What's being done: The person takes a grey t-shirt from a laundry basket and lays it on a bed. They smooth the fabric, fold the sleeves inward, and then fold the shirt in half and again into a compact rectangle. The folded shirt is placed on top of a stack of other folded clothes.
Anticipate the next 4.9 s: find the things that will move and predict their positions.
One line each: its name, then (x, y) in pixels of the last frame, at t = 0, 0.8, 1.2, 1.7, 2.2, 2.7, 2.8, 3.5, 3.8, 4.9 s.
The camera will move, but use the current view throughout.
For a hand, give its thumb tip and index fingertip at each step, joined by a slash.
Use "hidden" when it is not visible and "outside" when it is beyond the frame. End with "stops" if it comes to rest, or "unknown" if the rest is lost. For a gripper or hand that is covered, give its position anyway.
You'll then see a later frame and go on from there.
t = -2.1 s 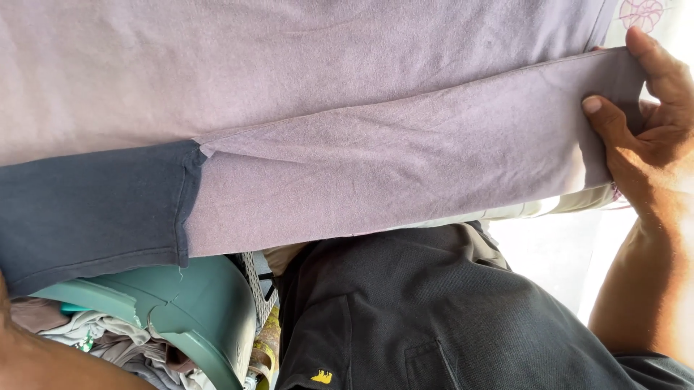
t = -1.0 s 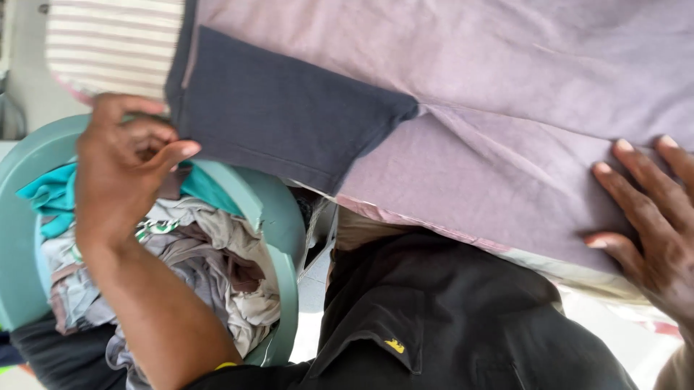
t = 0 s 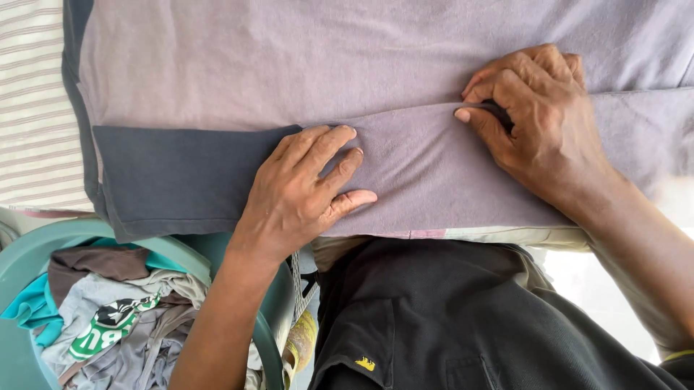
grey-purple t-shirt with navy sleeves: (407, 70) (427, 80) (419, 70) (399, 79) (396, 114) (391, 104) (392, 107) (380, 88) (380, 88) (388, 151)
left hand: (379, 188)/(350, 158) (458, 216)/(467, 194) (506, 213)/(533, 121) (386, 255)/(398, 145) (191, 218)/(235, 182) (157, 222)/(201, 176) (160, 219)/(198, 179) (219, 252)/(182, 172) outside outside/(46, 139)
right hand: (458, 106)/(474, 105) (616, 217)/(647, 101) (585, 184)/(623, 87) (572, 231)/(577, 173) (628, 202)/(594, 169) (628, 186)/(608, 172) (636, 186)/(609, 174) (623, 267)/(634, 188) outside (639, 121)/(632, 111)

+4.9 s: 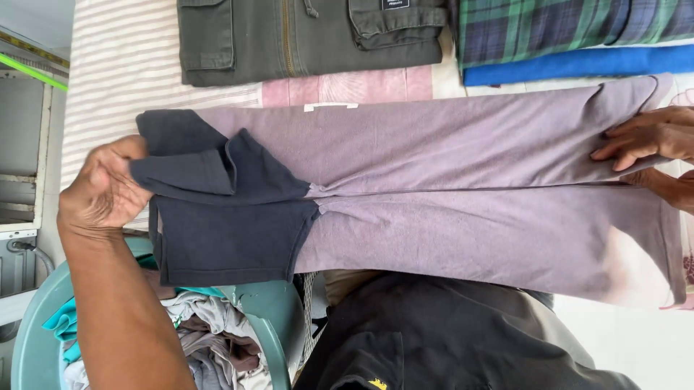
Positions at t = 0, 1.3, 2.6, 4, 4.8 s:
grey-purple t-shirt with navy sleeves: (401, 190) (397, 186) (351, 200) (359, 180) (371, 184)
left hand: (108, 172)/(138, 169) (241, 199)/(228, 154) (164, 175)/(164, 134) (145, 105)/(153, 101) (250, 135)/(255, 104)
right hand: (627, 174)/(620, 165) (581, 174)/(592, 143) (337, 151)/(334, 105) (229, 193)/(218, 166) (443, 112)/(445, 84)

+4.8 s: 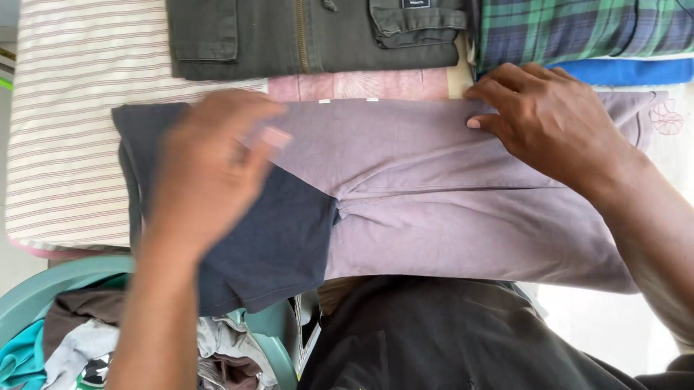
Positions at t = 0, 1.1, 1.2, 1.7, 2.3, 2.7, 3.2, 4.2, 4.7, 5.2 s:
grey-purple t-shirt with navy sleeves: (390, 190) (429, 189) (428, 189) (440, 187) (461, 173) (443, 176) (486, 162) (447, 160) (433, 177) (434, 179)
left hand: (276, 139)/(282, 105) (383, 166)/(393, 121) (384, 176)/(396, 126) (452, 166)/(481, 149) (565, 159)/(539, 139) (611, 223)/(648, 151) (668, 155)/(653, 161) (552, 169)/(536, 84) (503, 171)/(520, 106) (505, 174)/(521, 102)
right hand: (470, 118)/(472, 90) (538, 181)/(525, 168) (538, 178)/(531, 170) (624, 179)/(637, 151) (659, 172)/(661, 156) (665, 110)/(668, 84) outside outside/(661, 94) (643, 168)/(641, 159) (648, 160)/(658, 162)

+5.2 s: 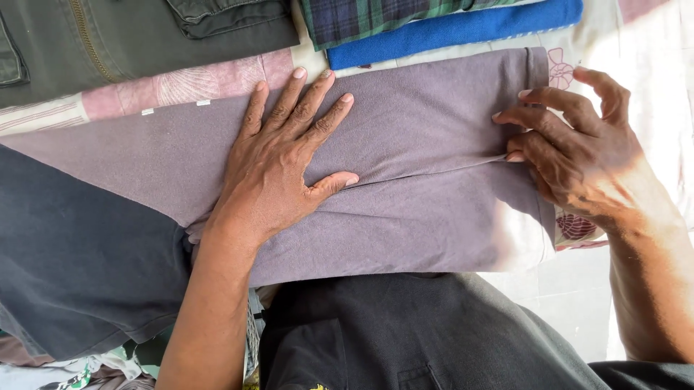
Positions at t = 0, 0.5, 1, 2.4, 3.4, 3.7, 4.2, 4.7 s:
grey-purple t-shirt with navy sleeves: (271, 195) (271, 195) (254, 205) (185, 248) (192, 236) (205, 229) (215, 219) (221, 218)
left hand: (355, 175)/(350, 94) (420, 165)/(420, 92) (249, 193)/(217, 122) (1, 343)/(3, 342) outside outside (134, 219)/(3, 171) (165, 207)/(95, 143)
right hand: (502, 139)/(516, 139) (508, 64)/(509, 42) (441, 157)/(435, 79) (141, 352)/(140, 326) (99, 213)/(42, 165) (125, 213)/(107, 188) (137, 208)/(106, 182) (250, 193)/(210, 143)

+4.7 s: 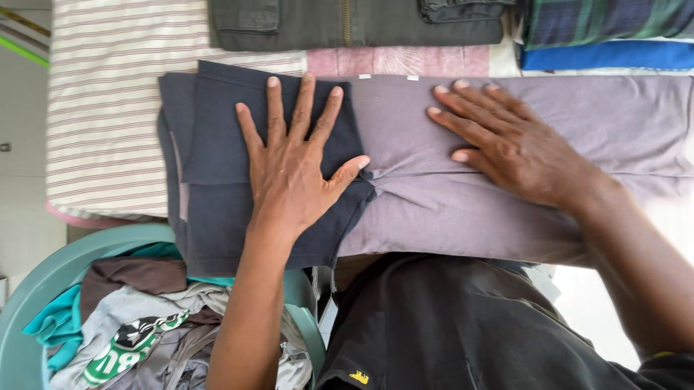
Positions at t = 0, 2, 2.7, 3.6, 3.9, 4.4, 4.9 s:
grey-purple t-shirt with navy sleeves: (423, 173) (297, 197) (296, 176) (451, 145) (451, 151) (458, 143) (454, 145)
left hand: (367, 157)/(339, 89) (255, 269)/(277, 223) (317, 249)/(301, 279) (484, 222)/(462, 268) (553, 288)/(536, 297) (557, 124)/(569, 68) (552, 128)/(567, 65)

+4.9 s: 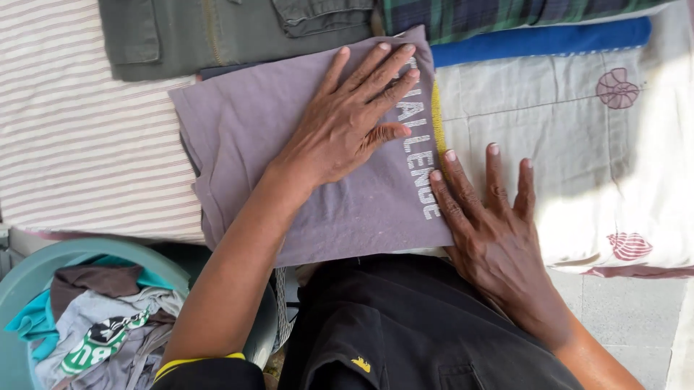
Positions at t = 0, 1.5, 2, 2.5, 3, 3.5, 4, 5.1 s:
grey-purple t-shirt with navy sleeves: (314, 157) (274, 168) (271, 163) (286, 153) (287, 155) (281, 150) (304, 159) (138, 86)
left hand: (406, 134)/(416, 69) (227, 251)/(187, 237) (310, 226)/(258, 143) (323, 223)/(258, 135) (330, 239)/(270, 134) (327, 234)/(283, 137) (227, 94)/(161, 51) outside

